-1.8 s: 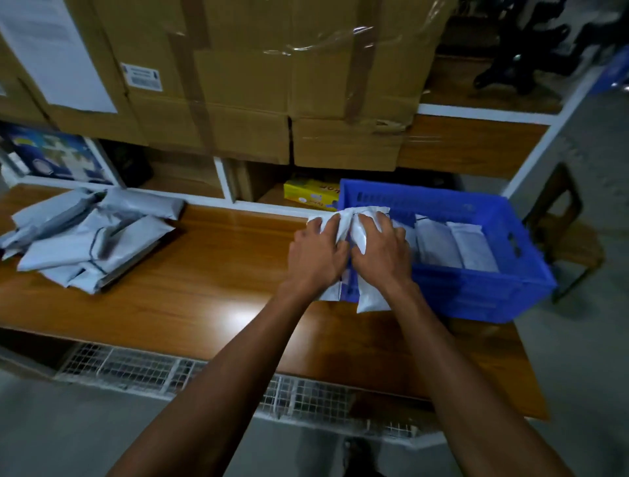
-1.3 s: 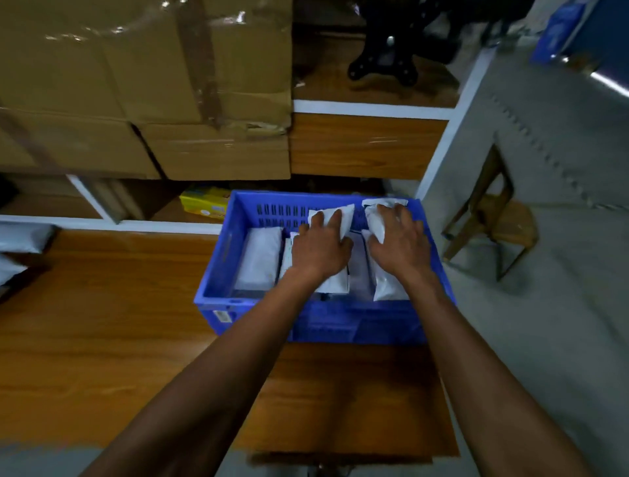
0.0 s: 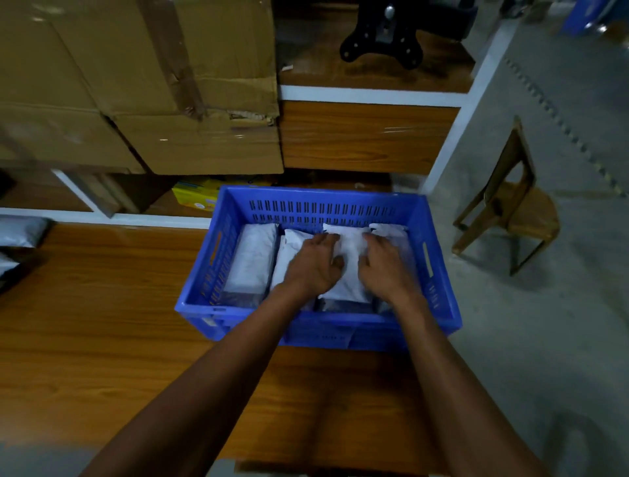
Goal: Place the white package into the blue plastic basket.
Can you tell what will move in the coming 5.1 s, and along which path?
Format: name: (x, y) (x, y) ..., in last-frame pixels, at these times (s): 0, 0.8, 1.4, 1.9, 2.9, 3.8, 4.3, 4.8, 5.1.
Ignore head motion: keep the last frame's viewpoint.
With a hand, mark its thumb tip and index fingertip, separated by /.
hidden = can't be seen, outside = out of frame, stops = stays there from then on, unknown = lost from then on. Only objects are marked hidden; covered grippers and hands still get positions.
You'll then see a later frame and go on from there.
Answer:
white package with black stripe: hidden hidden hidden outside outside outside (198, 264) (249, 255) (252, 258)
white package with black stripe: outside outside outside outside outside (53, 335) (251, 267) (285, 258) (290, 263)
left hand: (343, 257)/(334, 238) outside/(3, 411) outside outside outside (42, 327)/(18, 284) (222, 255)/(213, 210) (273, 247)/(262, 220) (275, 260)/(263, 229)
right hand: (363, 252)/(368, 230) (37, 410)/(33, 393) outside outside outside (67, 308)/(78, 264) (245, 243)/(269, 212) (277, 244)/(289, 222) (278, 256)/(293, 229)

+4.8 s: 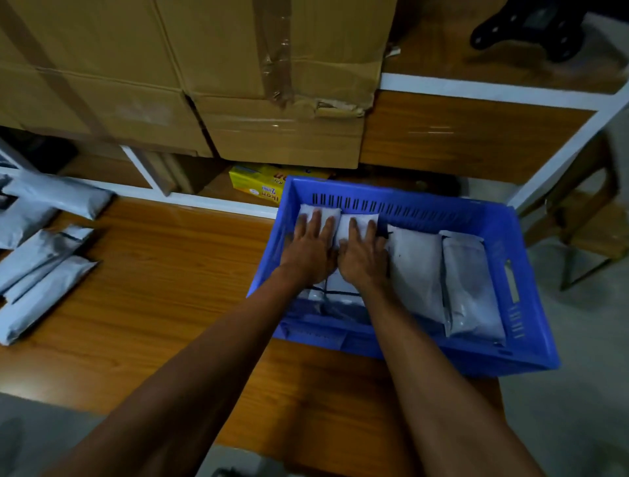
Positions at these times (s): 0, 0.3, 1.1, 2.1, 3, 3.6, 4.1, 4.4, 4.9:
white package: (27, 258) (27, 258) (27, 258) (27, 258) (27, 258) (28, 261) (35, 285) (25, 296) (51, 343)
white package: (44, 298) (44, 298) (44, 298) (44, 298) (44, 298) (91, 255) (108, 260) (112, 269) (135, 324)
left hand: (340, 248)/(329, 217) (338, 260)/(327, 226) (333, 260)/(320, 226) (272, 255)/(273, 231) outside (23, 268)/(19, 246) (45, 267)/(37, 249) (39, 278)/(27, 254) (61, 329)/(62, 300)
right hand: (342, 244)/(355, 221) (340, 256)/(357, 229) (342, 261)/(366, 230) (304, 249)/(306, 240) (20, 326)/(38, 300) (64, 288)/(80, 242) (80, 270)/(90, 241) (84, 275)/(91, 244) (104, 328)/(122, 292)

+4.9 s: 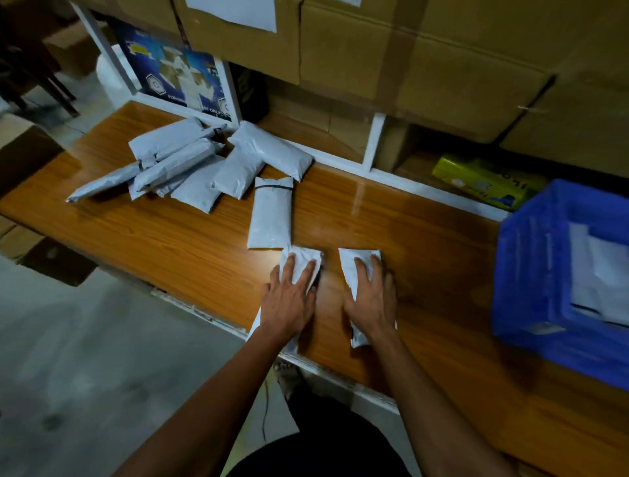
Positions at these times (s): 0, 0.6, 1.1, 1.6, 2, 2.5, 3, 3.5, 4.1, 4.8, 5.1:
white package: (289, 295) (511, 298) (603, 266) (570, 265) (568, 265) (591, 267) stops
white package: (364, 295) (604, 321) outside (624, 284) (628, 286) outside stops
white package with black stripe: (270, 212) (270, 212) (270, 212) (270, 212) (270, 212) (270, 212) (270, 212) (274, 211) (272, 229) (264, 243) (271, 274)
white package: (271, 149) (271, 149) (271, 149) (271, 149) (271, 149) (271, 149) (271, 149) (271, 149) (272, 150) (311, 202) (334, 249)
left hand: (315, 286)/(312, 258) (574, 306)/(571, 261) outside outside/(603, 225) (623, 263)/(599, 231) (548, 293)/(537, 272) (343, 335)/(334, 316) (291, 241)/(274, 220) (286, 217)/(270, 196) (286, 230)/(277, 205) (294, 267)/(290, 242)
right hand: (346, 293)/(359, 262) (593, 310)/outside outside (621, 261)/(626, 238) outside (588, 295)/(577, 282) (381, 325)/(375, 308) (300, 221)/(298, 209) (280, 169)/(278, 153) (293, 220)/(296, 181) (318, 265)/(325, 222)

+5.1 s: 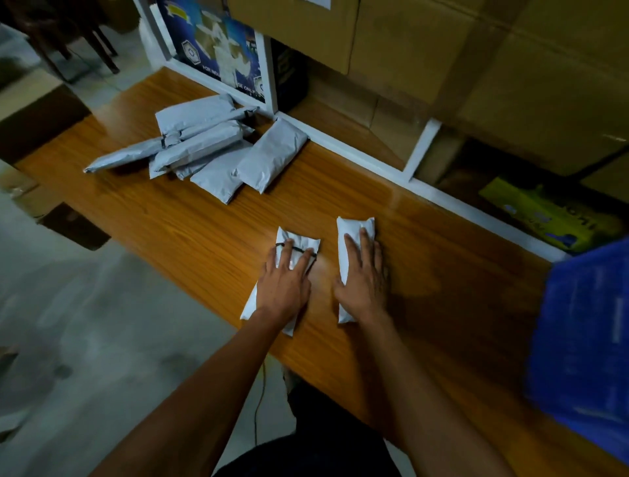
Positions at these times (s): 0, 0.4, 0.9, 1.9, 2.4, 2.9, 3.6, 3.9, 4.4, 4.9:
white package with black stripe: (282, 280) (318, 368) (497, 358) outside outside outside stops
white package: (356, 269) (395, 395) outside outside outside outside stops
white package: (222, 172) (222, 172) (222, 172) (222, 172) (222, 172) (222, 172) (222, 172) (222, 172) (224, 170) (244, 200)
white package: (271, 153) (271, 153) (271, 153) (271, 153) (271, 153) (271, 153) (271, 153) (271, 153) (271, 147) (302, 193)
left hand: (308, 279)/(307, 250) (346, 397)/(351, 361) (584, 414)/(593, 357) outside outside outside (291, 379)/(279, 355) (248, 280)/(236, 261) (233, 192)/(220, 162) (257, 208)/(237, 196)
right hand: (335, 281)/(350, 236) (371, 403)/(388, 351) (606, 436)/outside outside outside outside (346, 372)/(342, 347) (293, 271)/(293, 251) (244, 176)/(246, 147) (279, 201)/(289, 186)

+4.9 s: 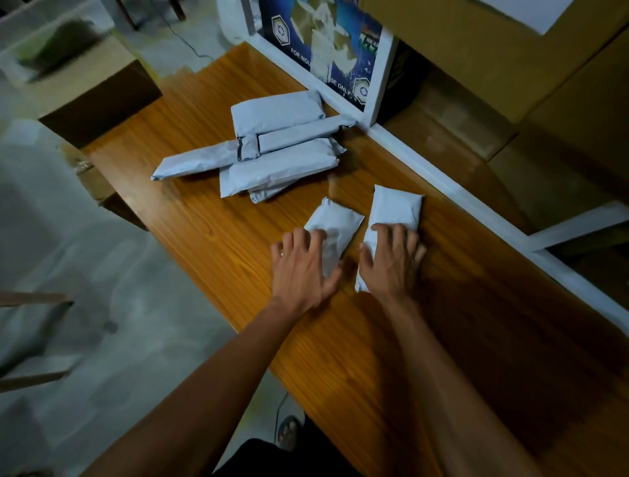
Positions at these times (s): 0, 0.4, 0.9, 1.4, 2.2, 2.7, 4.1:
white package: (322, 241) (324, 260) (324, 304) (361, 458) outside outside outside
white package: (389, 236) (388, 247) (390, 294) (432, 458) outside outside hidden
left hand: (341, 262)/(318, 238) (355, 253)/(336, 216) (353, 306)/(343, 261) (393, 466)/(394, 408) outside outside outside/(406, 471)
right hand: (364, 249)/(379, 231) (361, 255)/(381, 220) (365, 305)/(383, 266) outside/(434, 441) outside outside outside

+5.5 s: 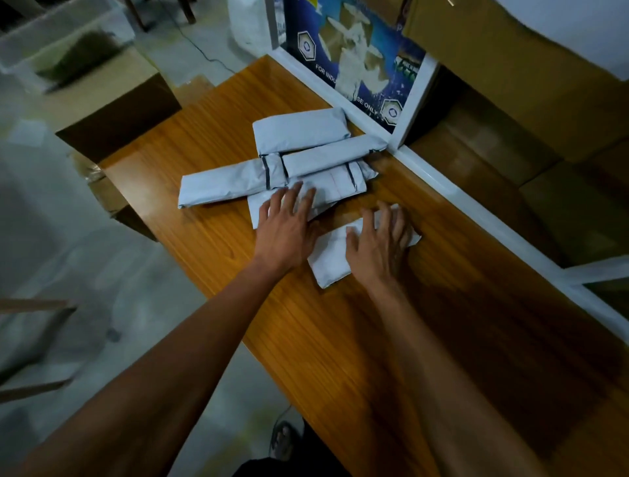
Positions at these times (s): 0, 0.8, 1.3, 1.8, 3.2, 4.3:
white package with black stripe: (310, 194) (333, 232) (333, 248) (336, 427) outside outside
white package: (362, 246) (404, 277) (403, 286) outside hidden hidden
left hand: (318, 222)/(308, 189) (356, 247)/(349, 213) (358, 249)/(360, 213) (370, 399)/(371, 358) outside outside
right hand: (349, 233)/(366, 214) (372, 277)/(397, 232) (376, 270)/(397, 233) (396, 419)/(421, 379) outside outside

